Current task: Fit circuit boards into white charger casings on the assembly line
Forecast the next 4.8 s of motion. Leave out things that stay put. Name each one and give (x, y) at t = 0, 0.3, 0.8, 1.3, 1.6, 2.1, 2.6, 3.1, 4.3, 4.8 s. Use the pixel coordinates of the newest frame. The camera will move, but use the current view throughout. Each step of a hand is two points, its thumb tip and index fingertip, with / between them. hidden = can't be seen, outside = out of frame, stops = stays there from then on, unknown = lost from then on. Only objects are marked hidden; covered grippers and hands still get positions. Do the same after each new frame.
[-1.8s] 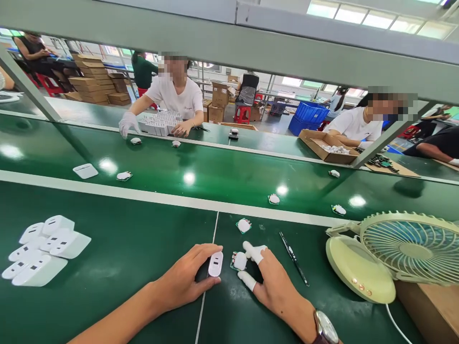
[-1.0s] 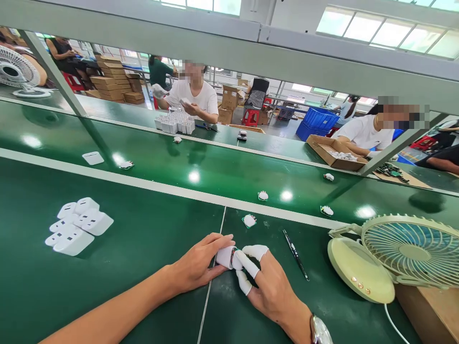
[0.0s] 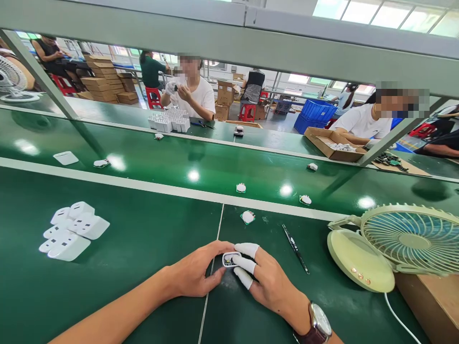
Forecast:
white charger casing: (231, 259) (232, 247) (246, 247) (243, 252) (254, 264) (284, 284) (275, 296) (206, 183) (163, 178) (163, 178)
circuit board with white pad: (306, 200) (306, 200) (306, 200) (306, 200) (306, 200) (306, 200) (306, 200) (306, 200) (252, 298) (252, 273)
left hand: (223, 269)/(236, 249) (225, 268)/(231, 265) (227, 267)/(232, 273) (224, 236)/(222, 237) (226, 241)/(222, 241) (239, 276)/(235, 252) (235, 287)/(233, 261) (208, 190)/(206, 180) (197, 250)/(202, 226) (99, 228)/(102, 219)
right hand: (241, 269)/(229, 256) (240, 267)/(227, 253) (242, 267)/(234, 248) (236, 273)/(239, 242) (237, 275)/(241, 244) (240, 273)/(241, 244) (237, 283)/(238, 261) (244, 266)/(235, 252) (245, 264)/(235, 254) (246, 255)/(241, 250)

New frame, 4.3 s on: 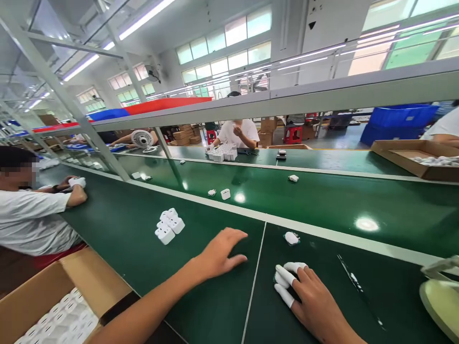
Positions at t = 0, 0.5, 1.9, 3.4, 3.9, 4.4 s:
white charger casing: hidden hidden (265, 269) (270, 281) (276, 289) (280, 294)
circuit board with white pad: (281, 279) (285, 271) (295, 251) (279, 256) (274, 252) (278, 246)
left hand: (242, 257)/(246, 235) (182, 226)/(182, 220) (268, 270)/(274, 243) (276, 278)/(280, 251) (274, 282)/(278, 272) (273, 278)/(277, 277)
right hand: (287, 280)/(276, 267) (288, 274)/(284, 267) (299, 272)/(290, 256) (285, 281)/(288, 253) (286, 282)/(277, 266) (286, 281)/(276, 263)

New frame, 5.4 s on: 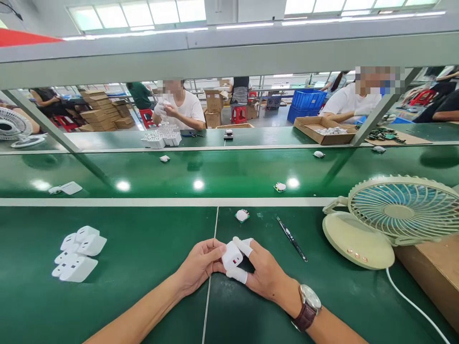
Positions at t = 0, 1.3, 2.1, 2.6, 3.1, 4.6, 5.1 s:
white charger casing: (232, 256) (60, 187) stops
white charger casing: (87, 233) (63, 237) (223, 249) (225, 252) (212, 247) (207, 250) (215, 249)
circuit board with white pad: (280, 186) (280, 186) (280, 186) (280, 186) (217, 213) (226, 249) (237, 243)
left hand: (228, 246)/(225, 254) (81, 231)/(76, 233) (222, 256)/(231, 244) (235, 268)/(234, 240) (223, 249)/(223, 240) (217, 268)/(223, 228) (222, 269)/(226, 232)
right hand: (231, 267)/(232, 238) (245, 260)/(240, 265) (251, 245)/(241, 229) unknown

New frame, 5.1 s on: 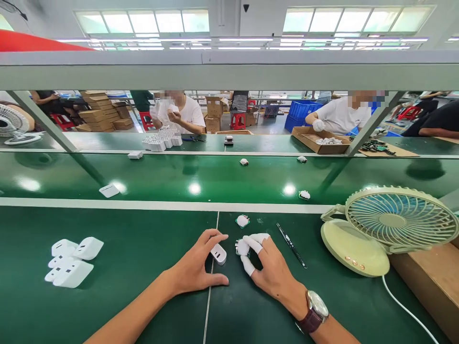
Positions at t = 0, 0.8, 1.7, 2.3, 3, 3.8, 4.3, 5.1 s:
white charger casing: (218, 253) (221, 255) (218, 254) (218, 256) (224, 251) (228, 246) (233, 256) (209, 206)
circuit board with white pad: (242, 247) (238, 260) (238, 261) (236, 263) (237, 265) (239, 267) hidden hidden
left hand: (223, 274)/(228, 237) (220, 267)/(229, 237) (222, 266)/(229, 239) (225, 270)/(230, 240) (226, 269)/(235, 264) (228, 267)/(234, 269) (229, 246)/(227, 255) (201, 203)/(195, 199)
right hand: (248, 251)/(241, 237) (244, 262)/(236, 249) (239, 264)/(232, 248) (237, 271)/(230, 254) (242, 265)/(230, 257) (240, 262)/(229, 251) (235, 268)/(235, 244) (243, 263)/(236, 243)

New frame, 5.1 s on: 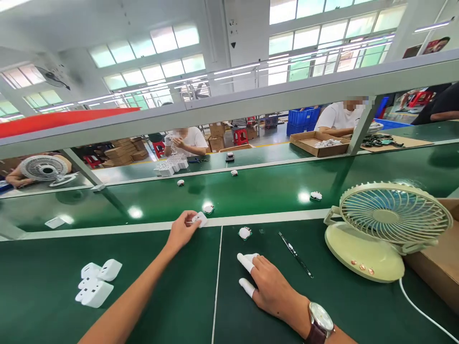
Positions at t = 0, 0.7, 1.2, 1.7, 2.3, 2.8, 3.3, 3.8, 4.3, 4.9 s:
white charger casing: (199, 220) (231, 267) (233, 266) (230, 264) (191, 208) (110, 219) stops
white charger casing: (91, 271) (91, 271) (91, 271) (91, 271) (91, 271) (91, 271) (112, 242) (234, 260) (236, 273) (224, 270)
circuit board with white pad: (316, 196) (316, 196) (316, 196) (316, 196) (316, 196) (316, 196) (316, 196) (316, 196) (228, 205) (224, 271)
left hand: (204, 219)/(198, 217) (228, 264)/(232, 265) (236, 275)/(239, 287) (234, 274)/(237, 286) (203, 209)/(200, 208) (137, 233)/(134, 230) (121, 224)/(117, 232) (227, 270)/(228, 269) (232, 288)/(234, 266) (228, 277)/(220, 264)
right hand: (246, 276)/(236, 255) (238, 287)/(240, 251) (237, 290)/(238, 257) (238, 287)/(239, 253) (246, 272)/(240, 248) (252, 282)/(249, 287) (243, 279)/(232, 259) (251, 255)/(244, 237) (230, 210)/(231, 205) (241, 270)/(225, 258)

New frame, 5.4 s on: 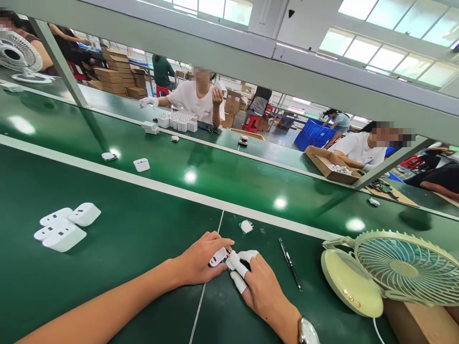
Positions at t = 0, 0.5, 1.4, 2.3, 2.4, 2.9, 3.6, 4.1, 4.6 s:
white charger casing: (218, 257) (218, 256) (218, 256) (220, 245) (221, 250) (225, 259) (227, 263) (232, 269) (234, 270)
circuit board with white pad: (232, 260) (232, 263) (241, 263) (270, 272) (271, 272) (261, 272) (259, 270) (251, 274) (254, 264)
left hand: (222, 264)/(235, 246) (221, 266)/(233, 245) (214, 274)/(230, 244) (223, 257)/(235, 250) (222, 258)/(237, 245) (219, 267)/(239, 245) (221, 269)/(241, 248) (221, 279)/(242, 251) (228, 275)/(236, 276)
right hand: (238, 272)/(227, 255) (233, 265)/(234, 250) (244, 262)/(241, 244) (249, 271)/(253, 252) (249, 272)/(253, 253) (247, 275)/(249, 257) (243, 277)/(244, 252) (242, 278)/(235, 266) (242, 277)/(234, 261)

